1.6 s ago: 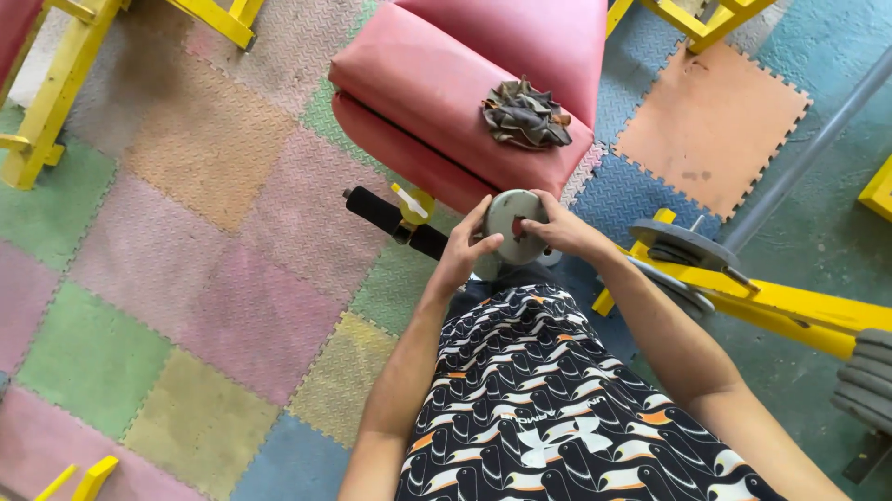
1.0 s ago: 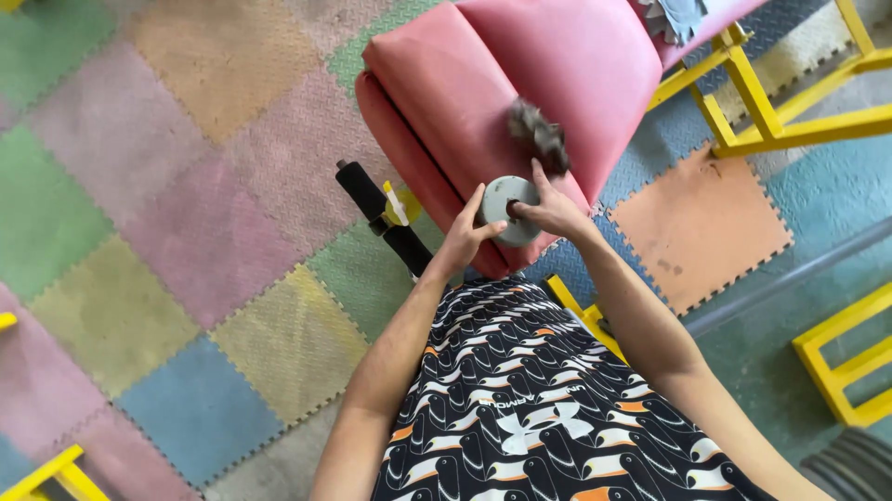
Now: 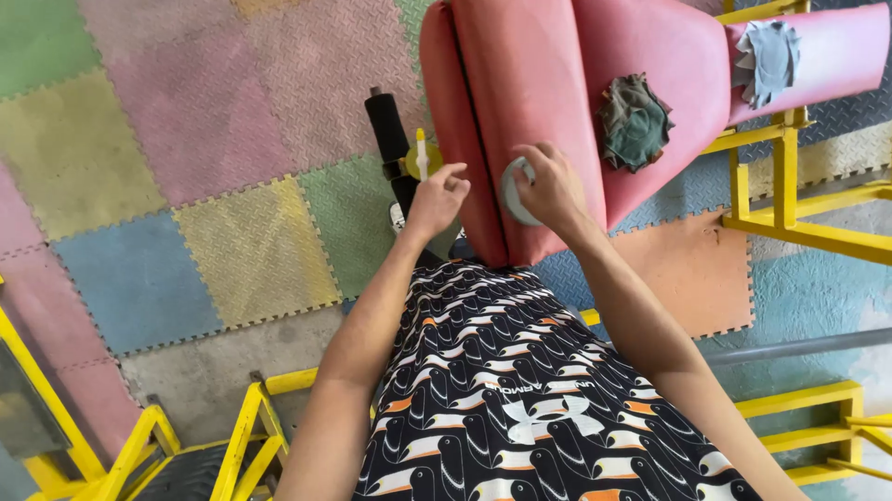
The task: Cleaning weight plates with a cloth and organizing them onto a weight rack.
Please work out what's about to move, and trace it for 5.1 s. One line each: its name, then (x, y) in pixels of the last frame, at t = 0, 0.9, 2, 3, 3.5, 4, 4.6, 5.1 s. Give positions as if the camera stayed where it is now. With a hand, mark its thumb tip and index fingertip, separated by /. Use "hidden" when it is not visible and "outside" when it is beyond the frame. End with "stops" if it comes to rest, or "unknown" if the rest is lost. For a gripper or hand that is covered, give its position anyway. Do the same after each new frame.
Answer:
dark grey-green ragged cloth: (634, 122) (634, 122) (634, 122) (634, 122) (634, 122) (634, 122) (641, 112) (606, 139)
yellow spray bottle with white trigger: (422, 159) (417, 172) (437, 205) (416, 150) (421, 155) stops
left hand: (466, 184)/(463, 166) (407, 202)/(398, 169) (480, 216)/(480, 190) (390, 210)/(371, 149) (390, 209)/(375, 152) (413, 207)/(404, 148) (494, 203)/(503, 144) (516, 202)/(520, 150)
right hand: (516, 169)/(515, 149) (420, 173)/(415, 166) (560, 211)/(554, 200) (412, 153)/(421, 152) (416, 156)/(427, 152) (420, 157)/(435, 140) (617, 144)/(630, 121) (632, 149)/(633, 140)

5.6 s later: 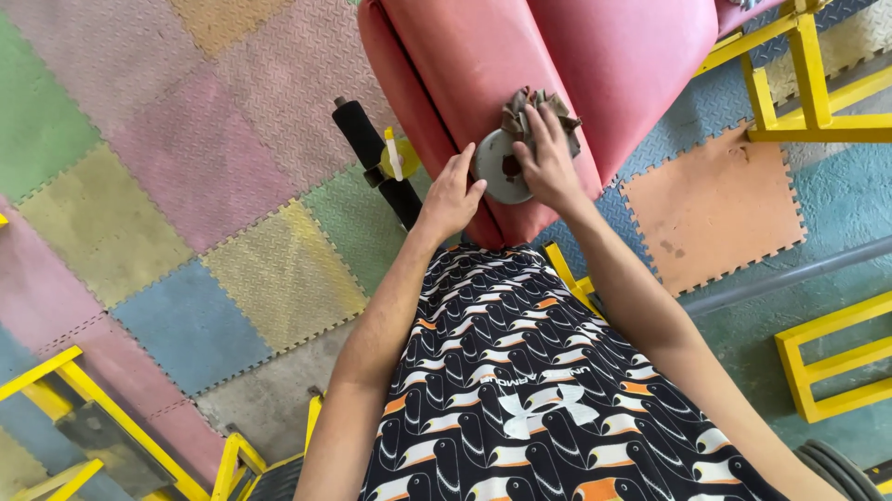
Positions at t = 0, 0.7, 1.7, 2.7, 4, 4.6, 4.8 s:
dark grey-green ragged cloth: (541, 122) (496, 164) (534, 147) (511, 179) (528, 170) (519, 219) (570, 192)
left hand: (483, 182)/(468, 142) (455, 166)/(443, 142) (468, 174)/(455, 148) (448, 175)/(445, 150) (463, 191)/(451, 162) (473, 198)/(511, 168) (497, 192)/(510, 168)
right hand: (519, 146)/(532, 108) (468, 207)/(458, 176) (522, 162)/(536, 131) (491, 211)/(477, 166) (503, 210)/(494, 168) (540, 234)/(521, 194) (571, 203)/(567, 164)

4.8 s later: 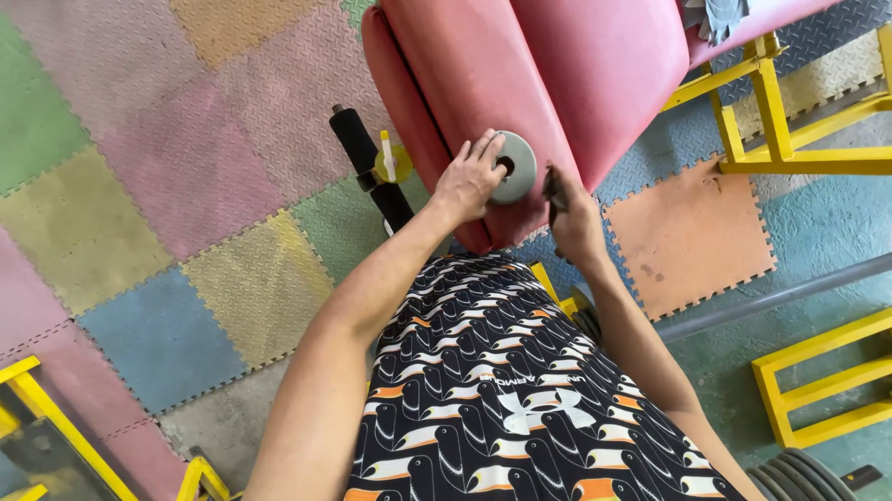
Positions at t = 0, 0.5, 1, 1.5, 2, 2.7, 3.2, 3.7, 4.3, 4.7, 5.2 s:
small grey weight plate: (503, 167) (504, 154) (482, 155) (468, 164) (495, 159) (492, 160) (489, 160) (480, 163) (495, 159) (493, 160) (483, 175)
dark grey-green ragged cloth: (555, 192) (528, 154) (485, 129) (486, 148) (525, 176) (501, 168) (501, 151) (489, 140) (531, 152) (527, 166) (528, 135)
left hand: (486, 191)/(499, 168) (493, 149)/(503, 156) (422, 156)/(470, 150) (418, 166)/(474, 159) (415, 164)/(470, 158) (416, 171)/(474, 159) (417, 164)/(469, 158) (411, 166)/(466, 153) (420, 163)/(470, 159) (475, 168)/(471, 157) (470, 189)/(458, 167)
right hand: (556, 201)/(553, 163) (530, 184)/(538, 145) (453, 142)/(453, 103) (462, 174)/(449, 136) (508, 193)/(516, 158) (493, 196)/(481, 168) (502, 146)/(509, 137) (458, 184)/(450, 158) (507, 186)/(501, 152) (512, 176)/(515, 153) (539, 159)/(539, 140)

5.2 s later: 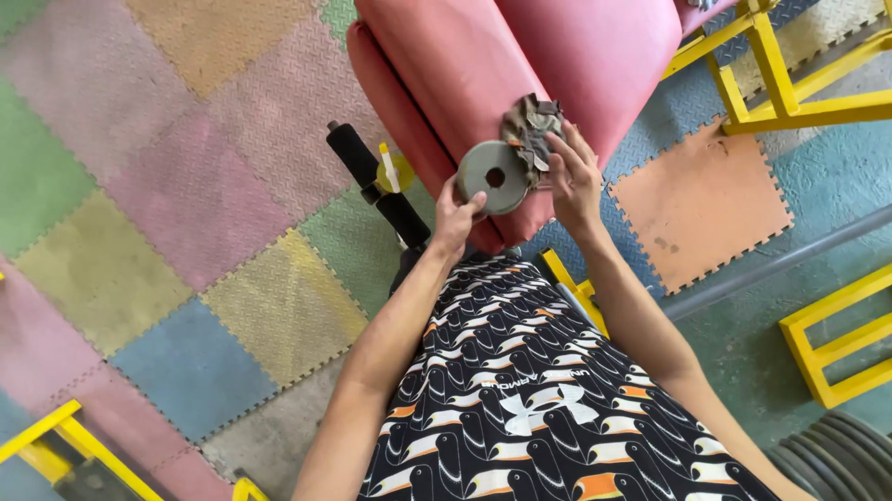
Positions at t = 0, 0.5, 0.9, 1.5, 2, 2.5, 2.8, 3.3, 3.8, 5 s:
small grey weight plate: (493, 177) (476, 235) (502, 304) (595, 475) outside outside outside outside outside outside
left hand: (483, 194)/(467, 173) (454, 246)/(457, 209) (478, 299)/(500, 264) (570, 449)/(601, 432) outside outside outside outside/(702, 497) (627, 438)/(673, 413) (516, 266)/(518, 250)
right hand: (551, 158)/(548, 138) (523, 236)/(503, 230) (515, 315)/(518, 300) (600, 490)/(593, 463) outside outside outside outside (603, 441)/(613, 435) (517, 276)/(520, 273)

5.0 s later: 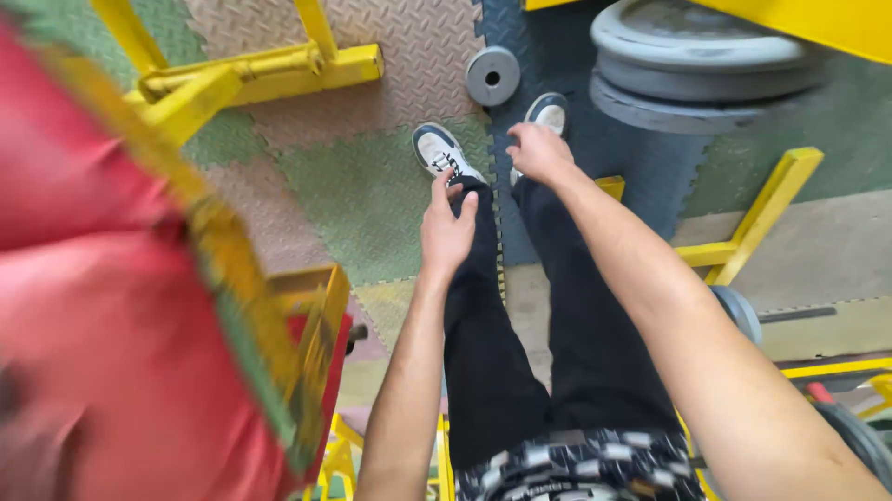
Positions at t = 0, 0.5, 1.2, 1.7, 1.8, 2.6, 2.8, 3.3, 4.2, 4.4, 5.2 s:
small grey weight plate: (492, 77) (492, 77) (528, 149) (551, 480) outside outside outside outside outside stops
yellow spray bottle with white trigger: (190, 388) (190, 388) (190, 388) (190, 388) (190, 388) (190, 388) (190, 388) (190, 388) (190, 388) (176, 382) outside
left hand: (471, 197)/(448, 168) (490, 173)/(474, 152) (497, 235)/(478, 209) (491, 427)/(512, 400) outside/(495, 482) outside outside outside outside (170, 470)/(114, 486) outside
right hand: (509, 152)/(510, 135) (488, 120)/(494, 86) (525, 187)/(535, 164) outside outside outside outside outside outside outside outside

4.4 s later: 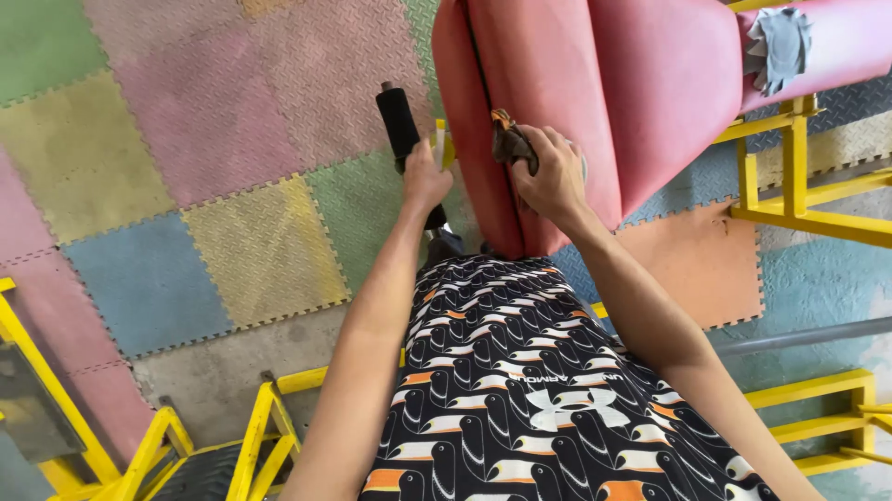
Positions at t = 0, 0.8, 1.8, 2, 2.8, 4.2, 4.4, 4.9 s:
dark grey-green ragged cloth: (513, 145) (546, 163) (643, 172) (603, 163) (447, 153) (531, 131) (576, 142) (549, 151)
yellow spray bottle with white trigger: (442, 146) (455, 147) (479, 219) (476, 216) (435, 169) (438, 147) stops
left hand: (444, 167)/(427, 131) (464, 144)/(458, 123) (533, 211)/(513, 206) (522, 208)/(505, 195) (450, 206)/(416, 151) (484, 177)/(466, 128) (517, 168)/(502, 132) (516, 160)/(500, 130)
right hand: (523, 159)/(520, 128) (555, 180)/(563, 150) (653, 189)/(655, 169) (616, 184)/(613, 169) (443, 166)/(453, 149) (533, 146)/(538, 111) (557, 161)/(549, 125) (518, 170)/(517, 131)

